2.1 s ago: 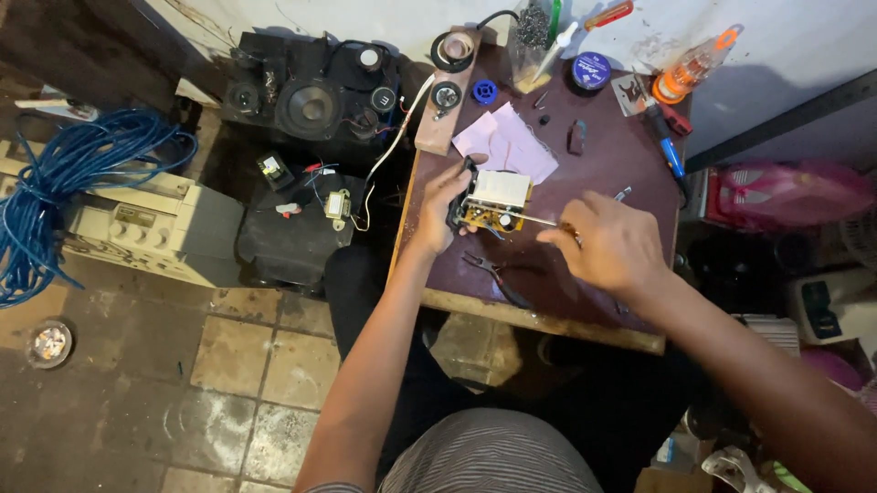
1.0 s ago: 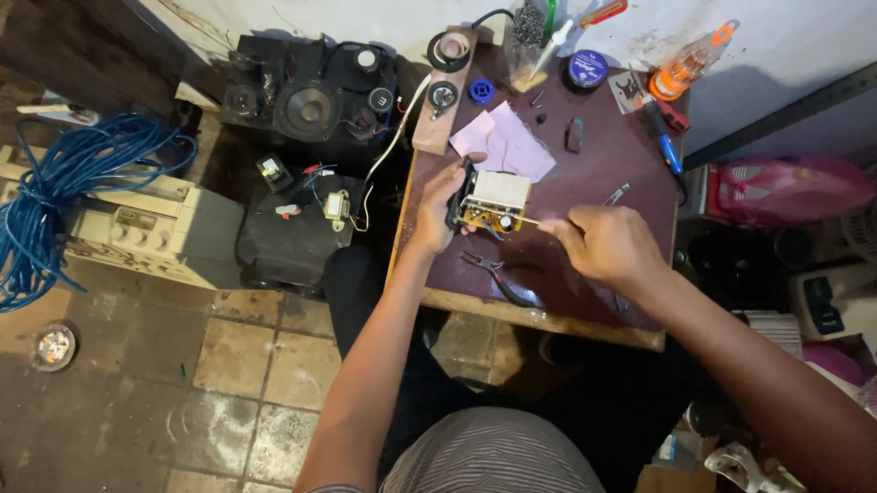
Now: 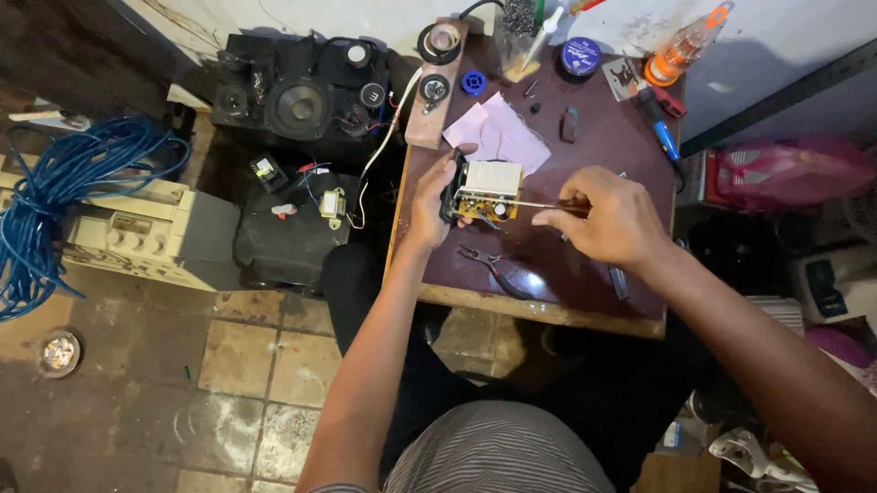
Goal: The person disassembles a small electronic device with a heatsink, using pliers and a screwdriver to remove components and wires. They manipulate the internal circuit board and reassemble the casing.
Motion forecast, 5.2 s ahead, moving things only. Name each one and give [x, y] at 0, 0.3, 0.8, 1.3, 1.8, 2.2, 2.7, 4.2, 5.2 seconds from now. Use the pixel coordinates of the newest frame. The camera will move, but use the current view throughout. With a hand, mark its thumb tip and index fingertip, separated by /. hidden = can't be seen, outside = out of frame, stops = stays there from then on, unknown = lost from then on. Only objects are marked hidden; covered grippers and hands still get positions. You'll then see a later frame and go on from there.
circuit board with heatsink and black panel: [485, 190] [486, 191] [488, 192] [487, 191] [487, 190] [487, 187] [494, 173] stops
long screwdriver with amber handle: [537, 205] [537, 205] [540, 203] [540, 204] [545, 202] [550, 200] [476, 190] [490, 186] [475, 184]
left hand: [454, 163]/[473, 144] [456, 163]/[473, 145] [459, 161]/[474, 143] [459, 160]/[474, 140] [458, 161]/[473, 141] [455, 159]/[469, 140] [471, 163]/[473, 142] [472, 168]/[468, 142] [473, 158]/[469, 139]
right hand: [540, 219]/[566, 202] [543, 219]/[571, 199] [541, 208]/[565, 202] [547, 207]/[570, 204] [541, 220]/[560, 197] [555, 211]/[570, 203] [480, 201]/[483, 189] [490, 197]/[488, 195] [490, 196]/[492, 188]

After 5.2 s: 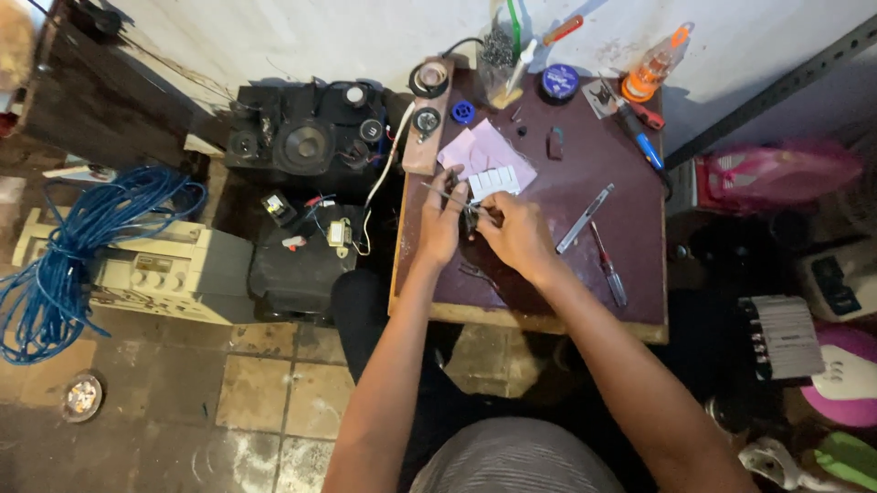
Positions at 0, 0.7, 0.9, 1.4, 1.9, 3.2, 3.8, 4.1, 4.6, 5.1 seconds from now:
circuit board with heatsink and black panel: [488, 192] [485, 211] [486, 212] [493, 204] [491, 202] [502, 216] [520, 247] [522, 253] [522, 254] [534, 263]
long screwdriver with amber handle: [469, 204] [408, 134] [413, 133] [551, 152] [555, 180] [567, 182] stops
left hand: [466, 181]/[462, 164] [475, 191]/[468, 174] [472, 190]/[469, 177] [463, 188]/[462, 170] [463, 186]/[465, 165] [506, 231]/[496, 172] [511, 260]/[514, 204] [529, 292]/[522, 201] [539, 280]/[518, 208] [552, 289]/[528, 214]
right hand: [486, 215]/[486, 208] [429, 146]/[437, 142] [430, 147]/[434, 142] [557, 166]/[562, 155] [561, 183]/[560, 177] [494, 254]/[513, 195] [522, 289]/[519, 229] [522, 292]/[521, 221] [533, 286]/[523, 232] [542, 286]/[531, 226]

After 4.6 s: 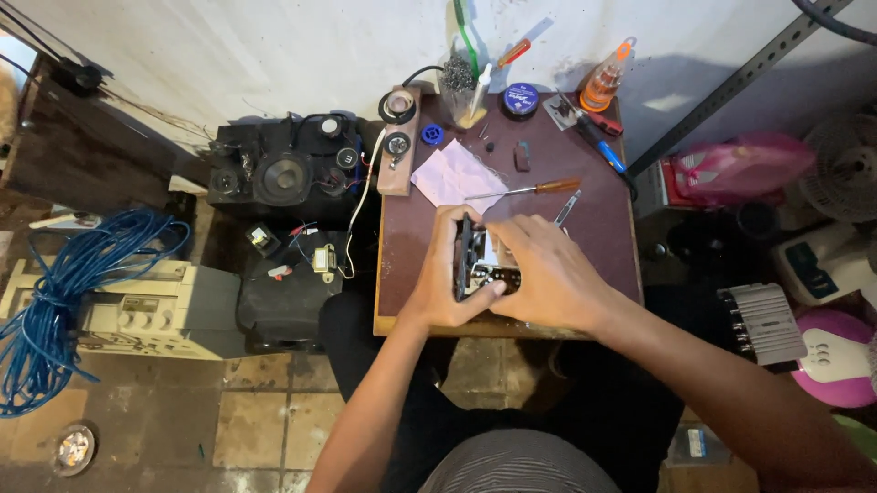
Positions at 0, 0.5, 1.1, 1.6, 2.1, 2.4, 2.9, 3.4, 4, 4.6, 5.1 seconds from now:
circuit board with heatsink and black panel: [488, 262] [497, 269] [504, 271] [502, 270] [501, 266] [504, 258] [503, 270] [515, 286] [514, 284] [533, 278] [522, 288]
left hand: [505, 285]/[479, 218] [515, 292]/[486, 223] [516, 308]/[499, 221] [513, 310]/[497, 218] [498, 329]/[493, 205] [507, 294]/[472, 195] [518, 289]/[500, 239] [508, 296]/[492, 251] [528, 298]/[492, 216] [510, 292]/[466, 193] [483, 283]/[484, 202]
right hand: [503, 292]/[489, 241] [510, 290]/[493, 235] [513, 309]/[506, 250] [514, 314]/[523, 270] [507, 307]/[501, 226] [508, 285]/[512, 226] [504, 288]/[507, 243] [504, 297]/[514, 249] [527, 274]/[515, 247] [518, 286]/[542, 255] [496, 302]/[535, 270]

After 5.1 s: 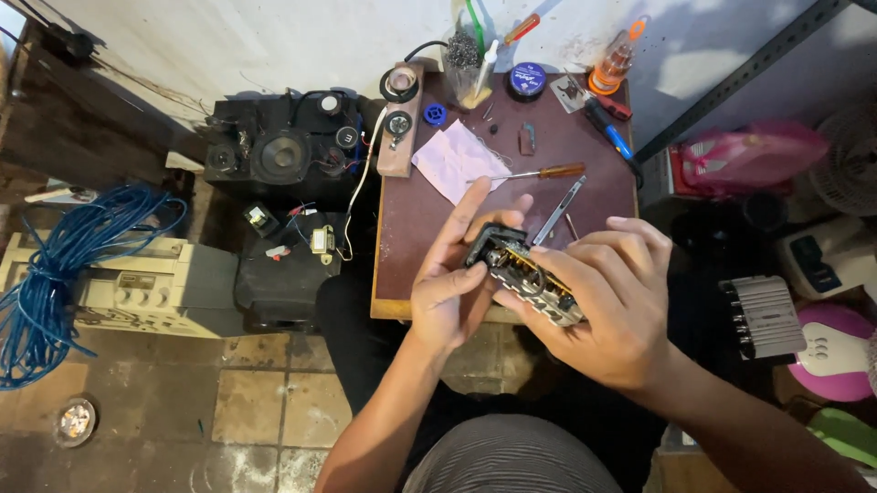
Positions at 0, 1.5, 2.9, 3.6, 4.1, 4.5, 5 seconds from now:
circuit board with heatsink and black panel: [523, 275] [500, 286] [470, 221] [474, 217] [480, 215] [435, 213] [434, 211]
left hand: [483, 269]/[487, 185] [483, 275]/[513, 255] [451, 184]/[464, 201] [457, 182]/[470, 199] [479, 213]/[470, 180] [452, 186]/[433, 185] [469, 205]/[407, 176]
right hand: [495, 289]/[537, 257] [485, 316]/[481, 278] [448, 243]/[479, 217] [460, 242]/[492, 202] [471, 215]/[486, 204] [493, 212]/[509, 219] [476, 294]/[487, 261]

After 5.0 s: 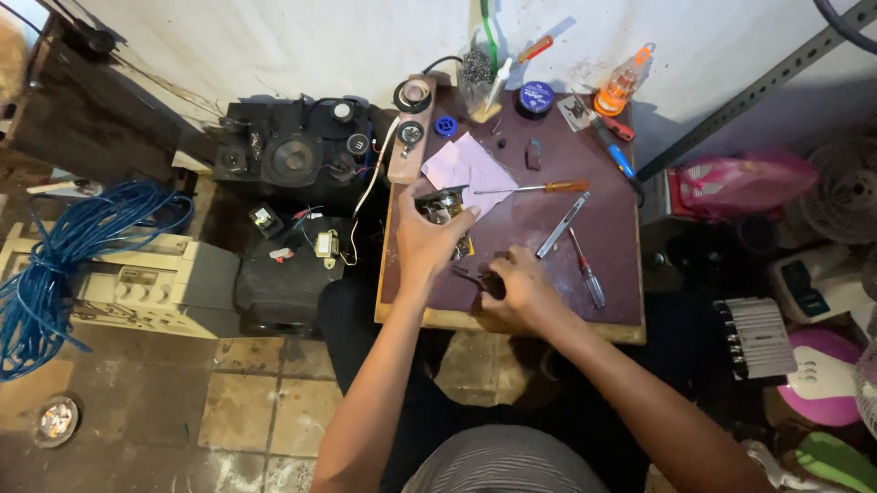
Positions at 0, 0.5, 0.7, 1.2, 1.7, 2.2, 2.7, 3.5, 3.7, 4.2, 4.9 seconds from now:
circuit board with heatsink and black panel: [445, 216] [456, 212] [459, 212] [465, 218] [468, 225] [470, 220] [477, 218] [476, 227] [478, 225] [478, 224] [473, 233]
black-handled pliers: [486, 283] [518, 228] [515, 229] [517, 234] [519, 235] [522, 234] [526, 232] [520, 237] [521, 234] [521, 232] [521, 244]
left hand: [481, 211]/[421, 181] [486, 217]/[429, 180] [484, 220]/[430, 180] [483, 228]/[438, 181] [490, 242]/[445, 195] [499, 238]/[443, 196] [506, 236]/[449, 198] [504, 247]/[450, 213] [504, 246]/[451, 213] [506, 246]/[453, 215] [503, 246]/[446, 219]
right hand: [479, 301]/[491, 269] [517, 237]/[516, 223] [510, 240]/[510, 226] [506, 237]/[508, 228] [510, 242]/[508, 232] [510, 243]/[513, 230] [511, 238]/[513, 227] [508, 245]/[515, 250] [516, 240]/[517, 247] [516, 238]/[515, 235] [513, 249]/[505, 243]

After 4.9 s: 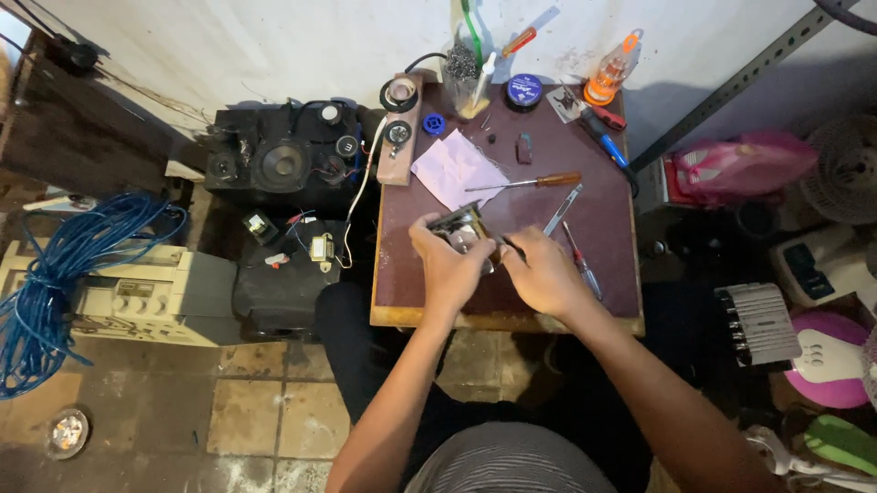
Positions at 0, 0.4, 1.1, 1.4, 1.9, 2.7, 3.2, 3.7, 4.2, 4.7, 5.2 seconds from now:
circuit board with heatsink and black panel: [463, 233] [444, 229] [475, 234] [496, 248] [513, 259] [532, 229] [512, 218] [494, 217] [475, 215] [469, 196] [529, 178]
black-handled pliers: [508, 244] [490, 260] [495, 270] stops
left hand: [494, 246]/[436, 220] [461, 230]/[426, 206] [493, 254]/[451, 203] [509, 270]/[478, 198] [551, 321]/[499, 184] [515, 270]/[492, 237] [506, 256]/[488, 247] [455, 239]/[469, 245] [421, 197]/[420, 191] [389, 199]/[374, 189] [469, 212]/[469, 205]
right hand: [505, 247]/[498, 241] [490, 269]/[492, 251] [490, 234]/[478, 212] [503, 252]/[484, 225] [535, 323]/[501, 208] [506, 251]/[543, 183] [529, 224]/[542, 191] [483, 245]/[485, 204] [468, 233]/[471, 206] [449, 208]/[457, 188] [535, 163]/[525, 165]

